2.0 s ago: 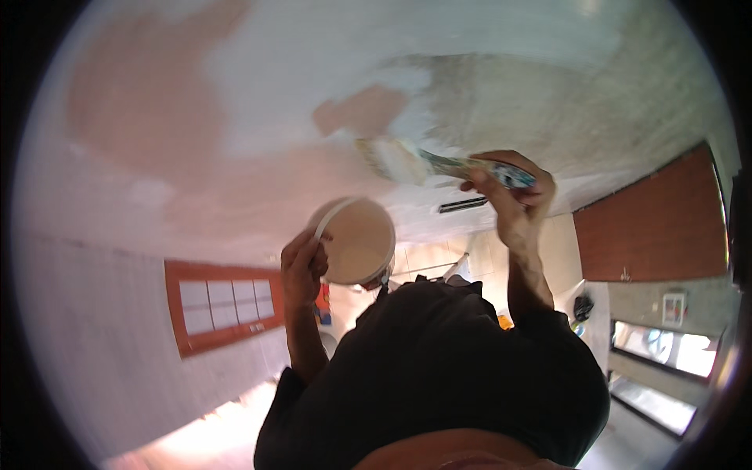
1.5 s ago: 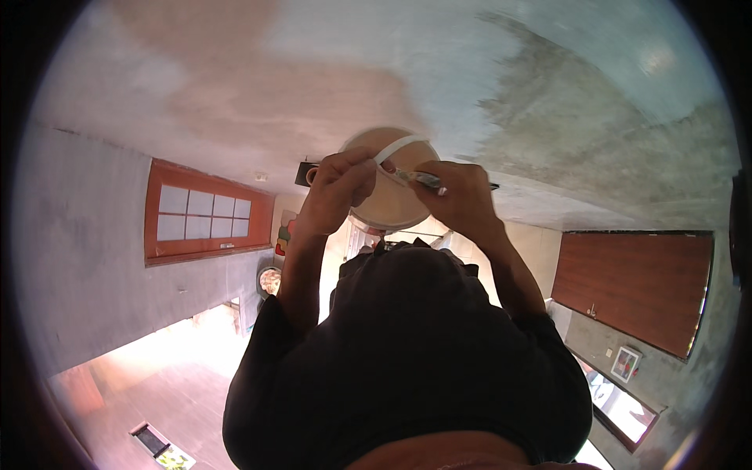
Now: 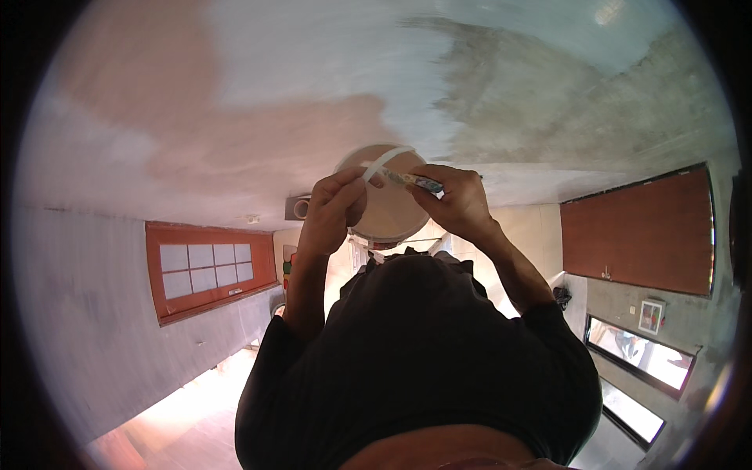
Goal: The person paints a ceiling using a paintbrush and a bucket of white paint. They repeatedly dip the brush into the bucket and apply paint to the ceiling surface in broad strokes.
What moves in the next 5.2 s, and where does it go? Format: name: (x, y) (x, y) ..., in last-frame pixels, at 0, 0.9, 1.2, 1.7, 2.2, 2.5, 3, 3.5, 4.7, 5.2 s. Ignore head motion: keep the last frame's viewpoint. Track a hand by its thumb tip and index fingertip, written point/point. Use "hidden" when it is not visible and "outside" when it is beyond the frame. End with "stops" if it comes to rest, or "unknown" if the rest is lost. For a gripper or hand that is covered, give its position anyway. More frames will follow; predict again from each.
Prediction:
wide paintbrush: (399, 177) (404, 180) (408, 169) (404, 188) (407, 201) (444, 177) (583, 93) (599, 96) (449, 83) (629, 117)
white paint bucket with red label: (384, 195) (382, 197) (385, 193) (384, 198) (387, 201) (386, 191) (376, 198) (378, 203) (365, 203) (372, 199)
left hand: (357, 179)/(378, 184) (356, 183)/(374, 187) (356, 182)/(374, 186) (356, 180)/(375, 185) (358, 182)/(375, 186) (341, 175)/(358, 176) (328, 178)/(342, 177) (326, 186)/(340, 185) (316, 187)/(327, 185) (317, 182)/(328, 181)
right hand: (415, 188)/(417, 175) (411, 190)/(415, 178) (413, 189)/(419, 175) (412, 184)/(414, 180) (414, 196)/(414, 192) (471, 172)/(466, 167) (603, 114)/(596, 107) (595, 112)/(598, 112) (455, 114)/(467, 94) (630, 132)/(630, 130)

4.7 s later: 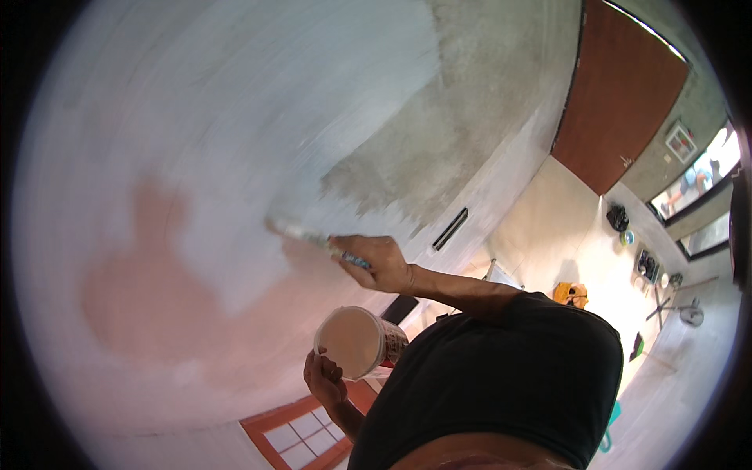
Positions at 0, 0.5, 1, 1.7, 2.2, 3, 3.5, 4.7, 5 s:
wide paintbrush: (322, 241) (481, 81) (334, 235) (486, 66) (355, 226) (355, 323) (366, 323) (358, 308) (367, 320)
left hand: (316, 356)/(322, 350) (313, 354)/(319, 348) (314, 355)/(320, 348) (315, 356)/(323, 350) (319, 354)/(326, 347) (325, 346)/(338, 339) (330, 342)/(343, 337) (332, 337)/(346, 332) (332, 331)/(344, 325)
right hand: (345, 256)/(338, 237) (494, 92)/(494, 88) (353, 255)/(349, 235) (495, 80)/(498, 76) (375, 231)/(371, 216) (360, 326)/(356, 318) (369, 325)/(367, 319) (374, 315)/(367, 305) (370, 314)/(371, 311)

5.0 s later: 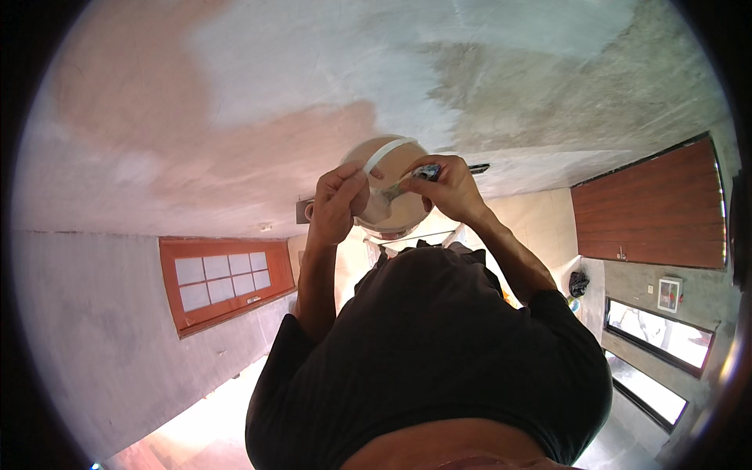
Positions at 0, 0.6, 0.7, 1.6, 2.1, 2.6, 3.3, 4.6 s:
wide paintbrush: (398, 188) (400, 188) (399, 194) (554, 103) (613, 100) (427, 89) (509, 80) (481, 96)
white paint bucket with red label: (387, 188) (387, 188) (389, 188) (381, 188) (369, 198) (359, 203) (354, 210) (360, 200)
left hand: (360, 174)/(377, 176) (360, 174)/(378, 176) (360, 173)/(378, 176) (330, 175)/(344, 174) (313, 185)/(325, 182) (302, 190)/(315, 187) (297, 196)/(309, 194) (298, 185)/(310, 182)
right hand: (408, 183)/(408, 181) (413, 186)/(414, 179) (411, 188)/(410, 184) (569, 118)/(564, 108) (611, 112)/(612, 112) (445, 119)/(453, 98) (503, 109)/(514, 102) (498, 119)/(504, 107)

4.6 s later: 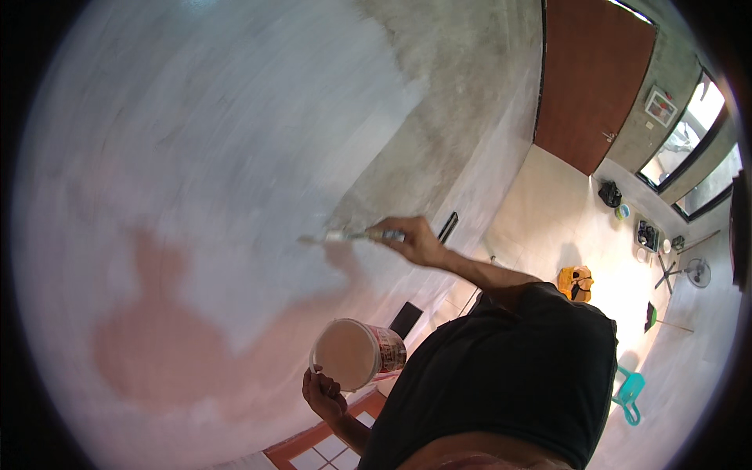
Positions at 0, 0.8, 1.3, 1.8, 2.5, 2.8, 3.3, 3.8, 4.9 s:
wide paintbrush: (356, 235) (331, 251) (370, 280) (386, 297) (388, 293) (383, 292) (388, 278) (411, 235) (443, 212)
white paint bucket with red label: (356, 355) (357, 353) (358, 352) (353, 355) (373, 339) (395, 322) (399, 313) (412, 289) (433, 276)
right hand: (380, 236)/(376, 224) (357, 263)/(353, 249) (387, 264)/(384, 264) (416, 281)/(409, 288) (398, 318)/(385, 302) (401, 315)/(390, 305) (407, 305)/(401, 296) (424, 276)/(422, 268) (450, 254)/(452, 249)

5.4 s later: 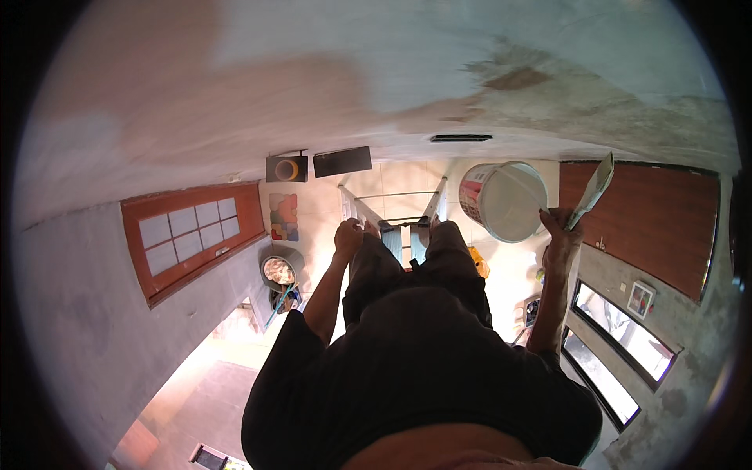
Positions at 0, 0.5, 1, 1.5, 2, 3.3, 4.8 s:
wide paintbrush: (591, 194) (589, 198) (585, 199) (572, 198) (571, 204) (576, 200) (512, 168)
white paint bucket with red label: (504, 201) (507, 200) (508, 195) (504, 188) (507, 192) (513, 207) (462, 206)
left hand: (358, 228)/(357, 222) (372, 226)/(371, 221) (395, 228)/(389, 219) (402, 243)/(398, 226) (408, 240)/(403, 231) (404, 197)/(409, 185) (461, 202)/(463, 202)
right hand: (544, 216)/(555, 223) (544, 214)/(549, 214) (541, 213)/(548, 215) (533, 207)/(537, 209) (535, 207)/(539, 211) (538, 203)/(546, 212) (483, 202)/(500, 199)

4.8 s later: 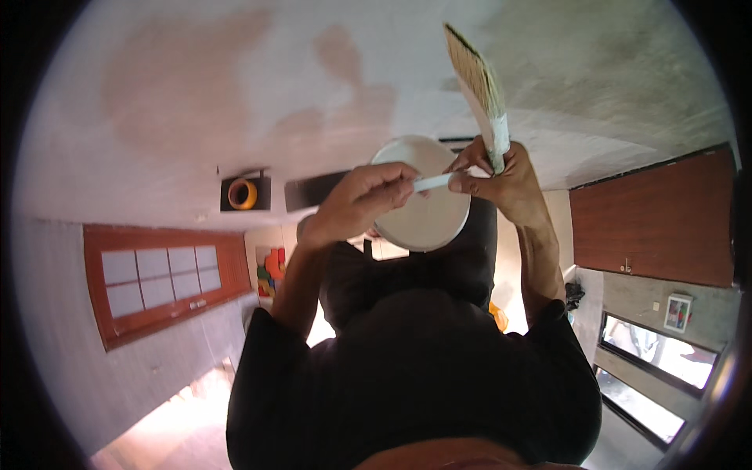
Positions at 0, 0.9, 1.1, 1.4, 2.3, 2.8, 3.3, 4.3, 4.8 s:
wide paintbrush: (486, 112) (426, 157) (392, 153) (393, 156) (398, 166) (402, 136) (392, 149) (400, 148) (444, 148)
white paint bucket with red label: (417, 194) (380, 148) (376, 148) (382, 163) (389, 159) (385, 161) (383, 160) (376, 167) (371, 165)
left hand: (412, 185)/(421, 190) (348, 136)/(366, 125) (351, 131)/(369, 123) (361, 141)/(375, 133) (359, 133)/(376, 124) (345, 137)/(357, 125) (340, 138)/(355, 129) (346, 138)/(367, 142) (336, 129)/(359, 121)
right hand: (453, 183)/(479, 170) (468, 167)/(477, 159) (410, 166)/(414, 162) (390, 173)/(391, 171) (411, 170)/(419, 163) (419, 153)/(429, 150) (404, 158)/(408, 148) (410, 168)/(416, 155) (477, 156)/(474, 151)

